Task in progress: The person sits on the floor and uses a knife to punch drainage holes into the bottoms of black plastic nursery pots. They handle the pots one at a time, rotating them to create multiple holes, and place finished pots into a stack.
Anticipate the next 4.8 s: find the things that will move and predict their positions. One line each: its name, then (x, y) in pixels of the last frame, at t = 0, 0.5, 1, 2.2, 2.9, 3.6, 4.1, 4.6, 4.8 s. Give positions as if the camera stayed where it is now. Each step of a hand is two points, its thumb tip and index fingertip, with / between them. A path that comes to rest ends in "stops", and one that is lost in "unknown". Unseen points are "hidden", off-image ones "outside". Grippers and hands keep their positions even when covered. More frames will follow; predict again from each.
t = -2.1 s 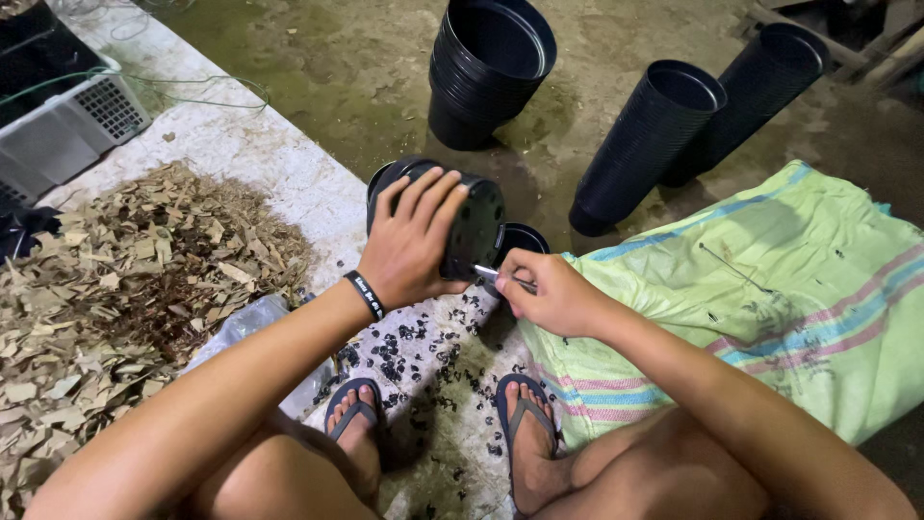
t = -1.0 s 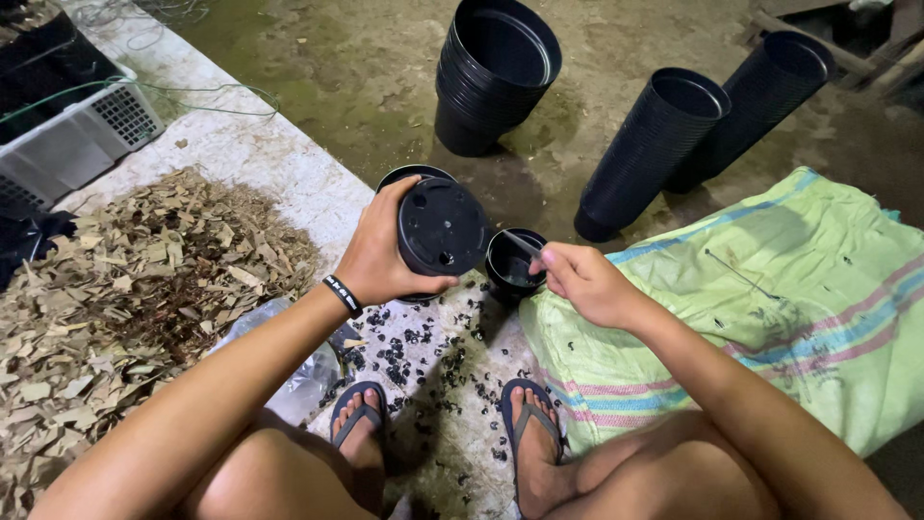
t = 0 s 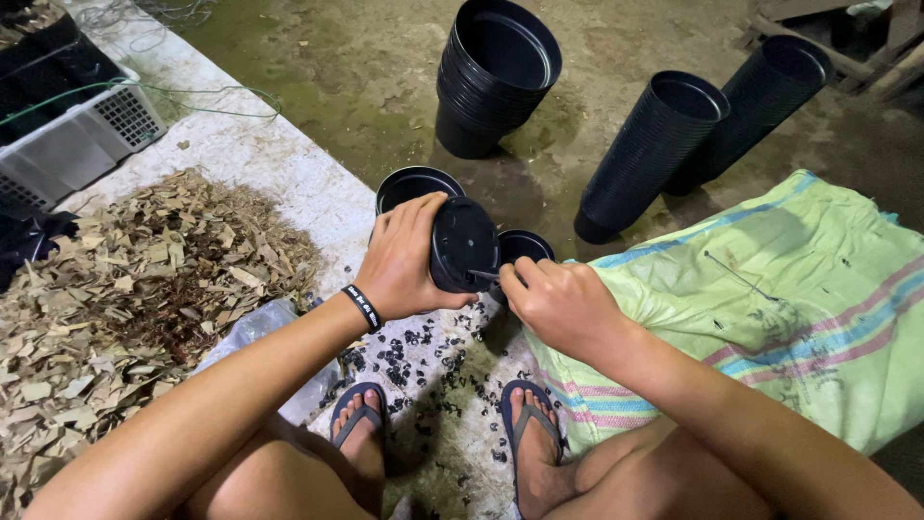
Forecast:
small knife: (488, 276) (496, 289) hidden (484, 292) (506, 265) (536, 225) (546, 221) (551, 216) (550, 211)
black plastic nursery pot: (452, 244) (456, 255) (457, 265) (459, 252) (448, 228) (432, 195) (408, 178) (421, 201) (421, 201)
left hand: (471, 298)/(441, 192) (475, 307)/(455, 206) (475, 319)/(455, 218) (477, 307)/(452, 200) (466, 280)/(423, 176) (461, 244)/(427, 135) (469, 240)/(463, 200) (521, 291)/(517, 278) (512, 283)/(506, 286)
right hand: (514, 292)/(514, 274) (502, 302)/(506, 298) (524, 301)/(518, 290) (495, 304)/(506, 301) (524, 276)/(533, 299) (546, 244)/(548, 262) (553, 241)/(559, 258) (558, 234)/(562, 251) (557, 229)/(559, 246)

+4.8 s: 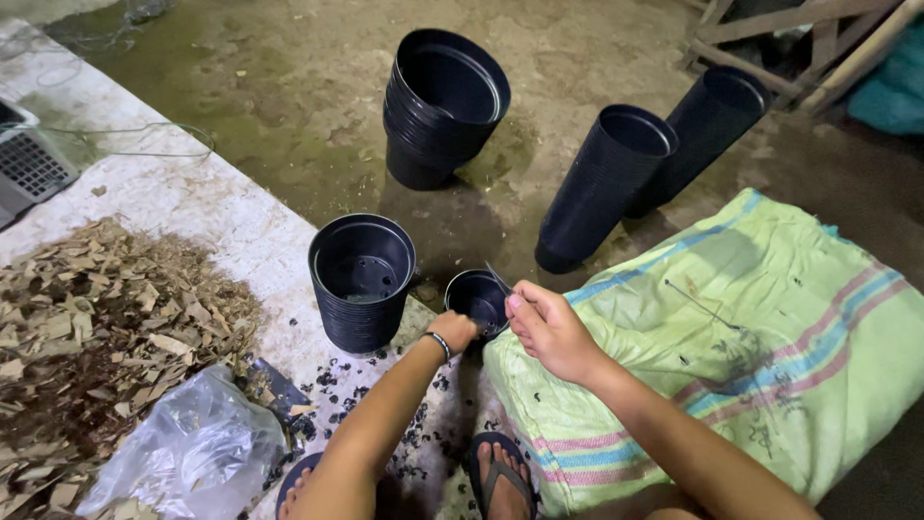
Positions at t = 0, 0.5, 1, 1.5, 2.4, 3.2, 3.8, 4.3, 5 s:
small knife: (501, 282) (508, 276) (515, 272) (509, 291) (491, 342) (459, 353) (453, 361) (449, 351) (445, 338)
black plastic nursery pot: (476, 302) (480, 295) (485, 300) (532, 270) outside outside outside (349, 487) (351, 475)
left hand: (473, 333)/(468, 336) (475, 332)/(473, 331) (474, 338)/(480, 336) (451, 222)/(457, 233) (430, 448)/(429, 301) (420, 460)/(431, 322) (424, 457)/(439, 337) (401, 430)/(440, 331) (399, 405)/(429, 312)
right hand: (510, 302)/(513, 320) (515, 293)/(521, 311) (522, 288)/(527, 307) (514, 306)/(587, 237) (461, 452)/(461, 309) (473, 365)/(498, 359) (458, 370)/(485, 353) (458, 354)/(476, 369) (477, 367)/(467, 338)

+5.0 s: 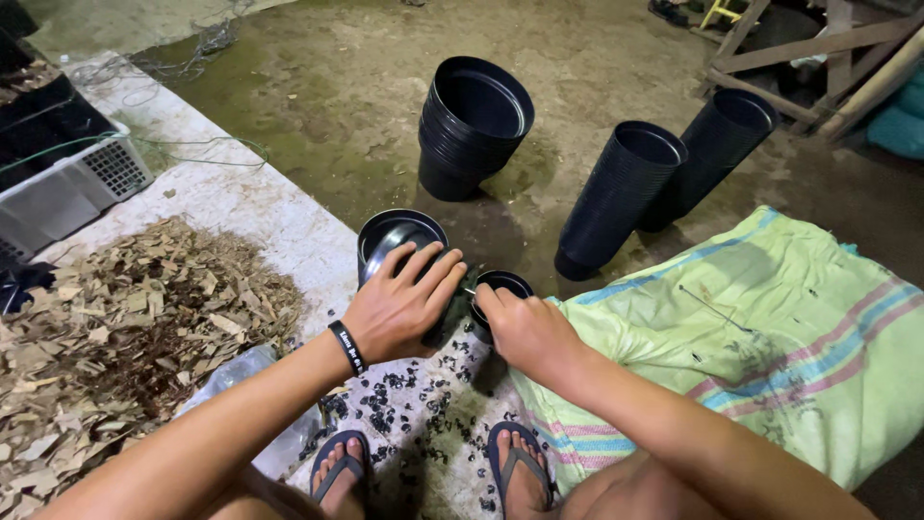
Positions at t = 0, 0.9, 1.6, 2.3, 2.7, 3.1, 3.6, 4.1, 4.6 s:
small knife: (471, 292) hidden (481, 292) (517, 291) (508, 297) (495, 305) (496, 291) (490, 295) (491, 285)
black plastic nursery pot: (416, 285) (425, 262) (439, 261) (436, 290) (437, 302) (444, 311) (438, 298) (430, 280) (425, 273)
left hand: (430, 345)/(460, 261) (440, 301)/(458, 249) (452, 307)/(469, 250) (437, 347)/(431, 230) (432, 358)/(435, 247) (441, 365)/(447, 255) (441, 356)/(465, 258) (426, 350)/(465, 266) (438, 329)/(461, 258)
right hand: (498, 317)/(490, 293) (472, 310)/(479, 288) (492, 289)/(481, 316) (530, 310)/(533, 289) (520, 304)/(539, 303) (506, 313)/(521, 301) (501, 298)/(523, 302) (496, 292)/(499, 324) (504, 292)/(505, 298)

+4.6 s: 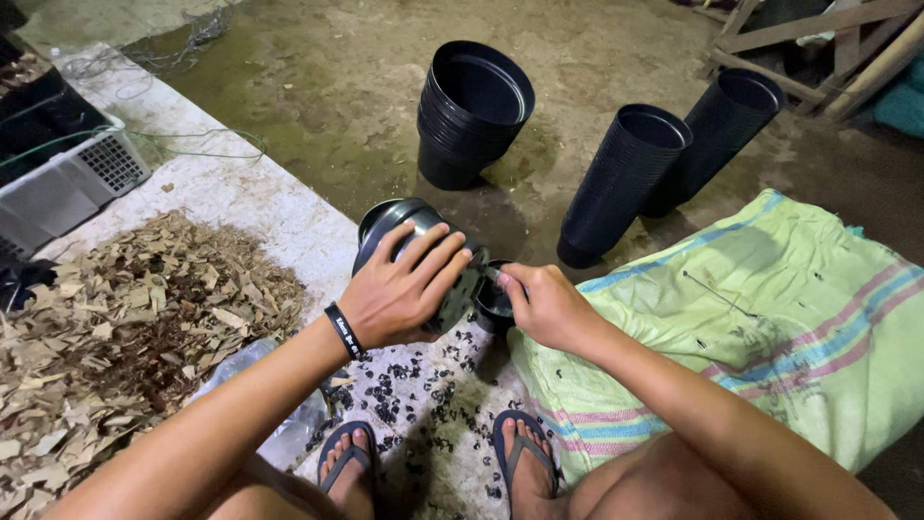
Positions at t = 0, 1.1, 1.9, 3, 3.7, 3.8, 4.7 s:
small knife: (494, 274) (499, 272) (499, 270) (483, 310) (473, 312) (473, 309) (469, 302)
black plastic nursery pot: (426, 263) (425, 247) (436, 259) (442, 279) (439, 280) (432, 264) (409, 237)
left hand: (441, 320)/(463, 247) (437, 284)/(463, 246) (447, 294)/(472, 255) (449, 334)/(434, 224) (448, 333)/(453, 233) (442, 329)/(460, 232) (433, 293)/(439, 217)
right hand: (507, 281)/(508, 287) (509, 268)/(503, 290) (504, 275)/(510, 294) (498, 319)/(512, 312) (479, 322)/(505, 315) (480, 316)/(504, 315) (474, 305)/(471, 315)

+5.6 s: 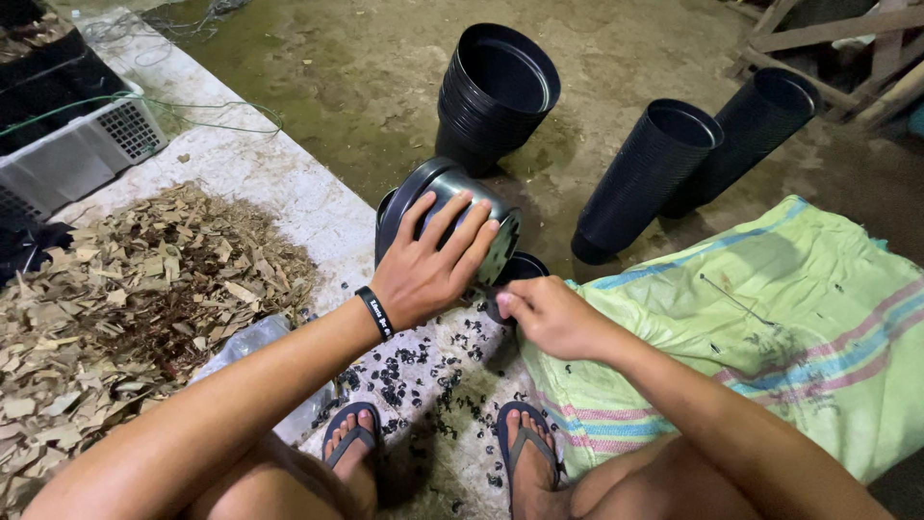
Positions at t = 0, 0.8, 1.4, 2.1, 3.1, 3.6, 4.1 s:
small knife: (492, 293) (492, 285) (511, 286) (540, 260) (548, 251) stops
black plastic nursery pot: (453, 227) (443, 235) (453, 247) (404, 202) (419, 220) stops
left hand: (468, 262)/(490, 219) (465, 298)/(456, 191) (469, 304)/(442, 190) (436, 266)/(455, 185) (512, 311)/(509, 311) (504, 311)/(505, 312) (505, 315)/(507, 315)
right hand: (502, 299)/(511, 313) (507, 305)/(506, 278) (537, 285)/(532, 316) (560, 262)/(552, 287) (567, 255)/(556, 278) stops

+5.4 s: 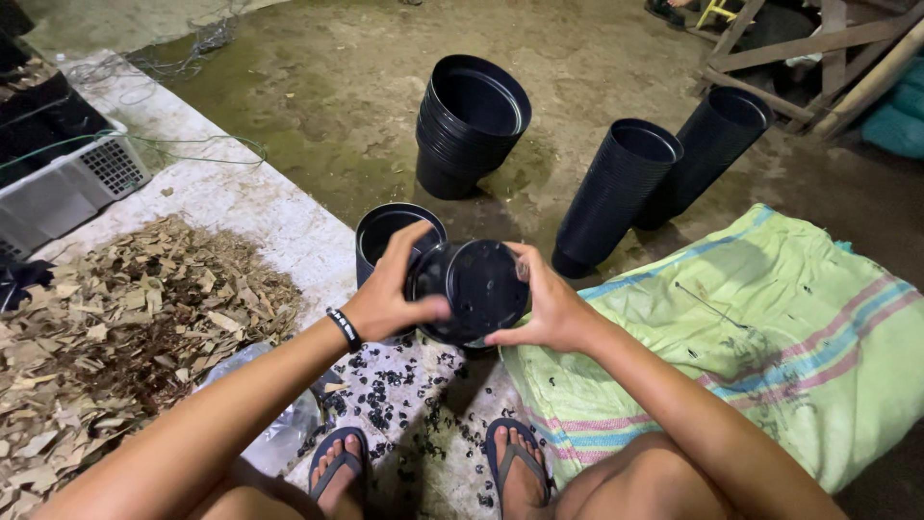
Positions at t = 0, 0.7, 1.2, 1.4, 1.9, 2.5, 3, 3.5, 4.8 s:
small knife: (520, 266) (498, 287) (483, 299) (477, 302) (486, 296) (477, 291) (491, 303) (475, 282) (530, 277)
black plastic nursery pot: (471, 292) (455, 317) (454, 332) (456, 335) (440, 312) (432, 300) (424, 261) (416, 262) (466, 306)
left hand: (445, 305)/(423, 222) (449, 376)/(458, 263) (449, 386)/(467, 279) (453, 390)/(470, 284) (449, 368)/(472, 277) (439, 362)/(462, 269) (448, 302)/(471, 258) (442, 316)/(460, 243) (468, 368)/(464, 245)
right hand: (487, 343)/(504, 243) (500, 293)/(513, 293) (497, 305)/(518, 305) (488, 311)/(501, 293) (488, 302)/(513, 305) (487, 301)/(487, 289) (490, 287)/(484, 313) (486, 295)/(491, 281) (515, 303)/(519, 281)

